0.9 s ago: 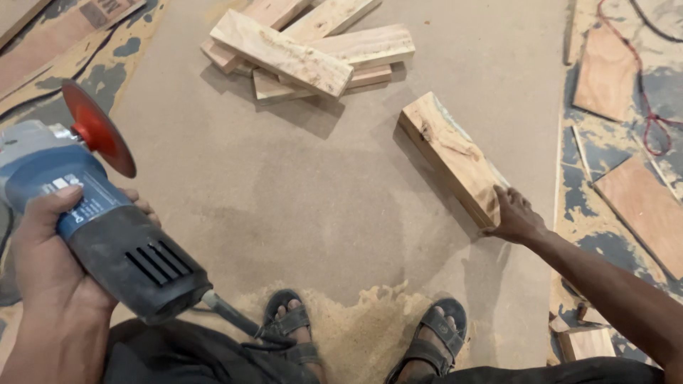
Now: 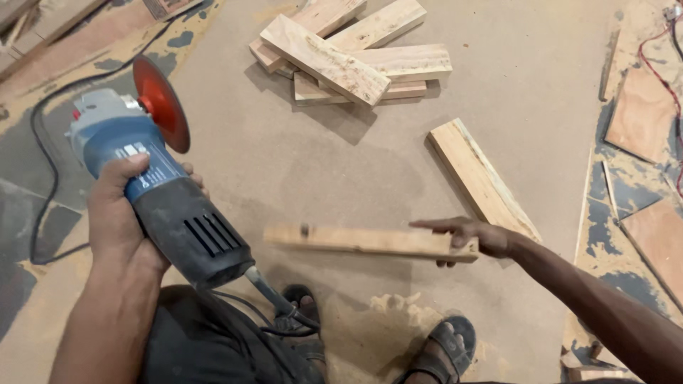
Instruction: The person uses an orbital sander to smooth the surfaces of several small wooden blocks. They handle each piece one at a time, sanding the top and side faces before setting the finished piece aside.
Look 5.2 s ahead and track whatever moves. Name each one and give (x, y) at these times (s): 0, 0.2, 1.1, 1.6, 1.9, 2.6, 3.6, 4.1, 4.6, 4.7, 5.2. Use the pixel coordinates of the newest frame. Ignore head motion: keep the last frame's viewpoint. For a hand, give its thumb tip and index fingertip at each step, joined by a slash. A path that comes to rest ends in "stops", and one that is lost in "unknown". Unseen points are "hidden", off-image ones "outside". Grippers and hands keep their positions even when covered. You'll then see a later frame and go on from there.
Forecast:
blue and black sander with red disc: (158, 179) (150, 185) (137, 177) (167, 168) (279, 179) (318, 186) (311, 186) (387, 229) (333, 178) (323, 173) (397, 226)
knotted wooden block: (370, 242) (373, 263) (383, 198) (388, 201) (393, 168) stops
left hand: (141, 163)/(163, 153) (136, 168)/(152, 143) (131, 159)/(134, 118) (175, 156)/(164, 157) (289, 185)/(276, 186) (330, 193)/(317, 194) (322, 191)/(312, 194) (395, 244)/(380, 240) (344, 182)/(330, 188) (337, 177)/(318, 180) (410, 241)/(394, 236)
right hand: (459, 248)/(418, 224) (455, 254)/(414, 235) (450, 271)/(421, 239) (463, 295)/(439, 268) (444, 293)/(433, 267) (428, 309)/(432, 290) (434, 316)/(436, 291) (439, 320)/(442, 295) (444, 321)/(445, 297) stops

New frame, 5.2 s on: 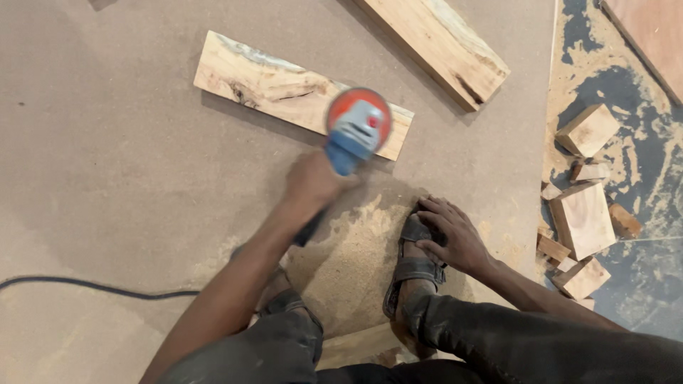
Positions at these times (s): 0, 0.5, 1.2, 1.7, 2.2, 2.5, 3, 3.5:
blue and black sander with red disc: (340, 160) (328, 152) (251, 144) (308, 167) (262, 114) (172, 106) (366, 170) (174, 131)
left hand: (361, 180)/(339, 171) (343, 172)/(323, 163) (270, 156)/(256, 155) (316, 195)/(300, 178) (274, 126)/(261, 128) (195, 107)/(180, 114) (372, 199)/(357, 175) (194, 138)/(183, 145)
right hand: (418, 247)/(419, 213) (422, 247)/(420, 214) (423, 248)/(424, 217) (423, 246)/(422, 215) (427, 255)/(429, 222) (432, 261)/(429, 225) (434, 261)/(432, 225) (409, 226)/(413, 186)

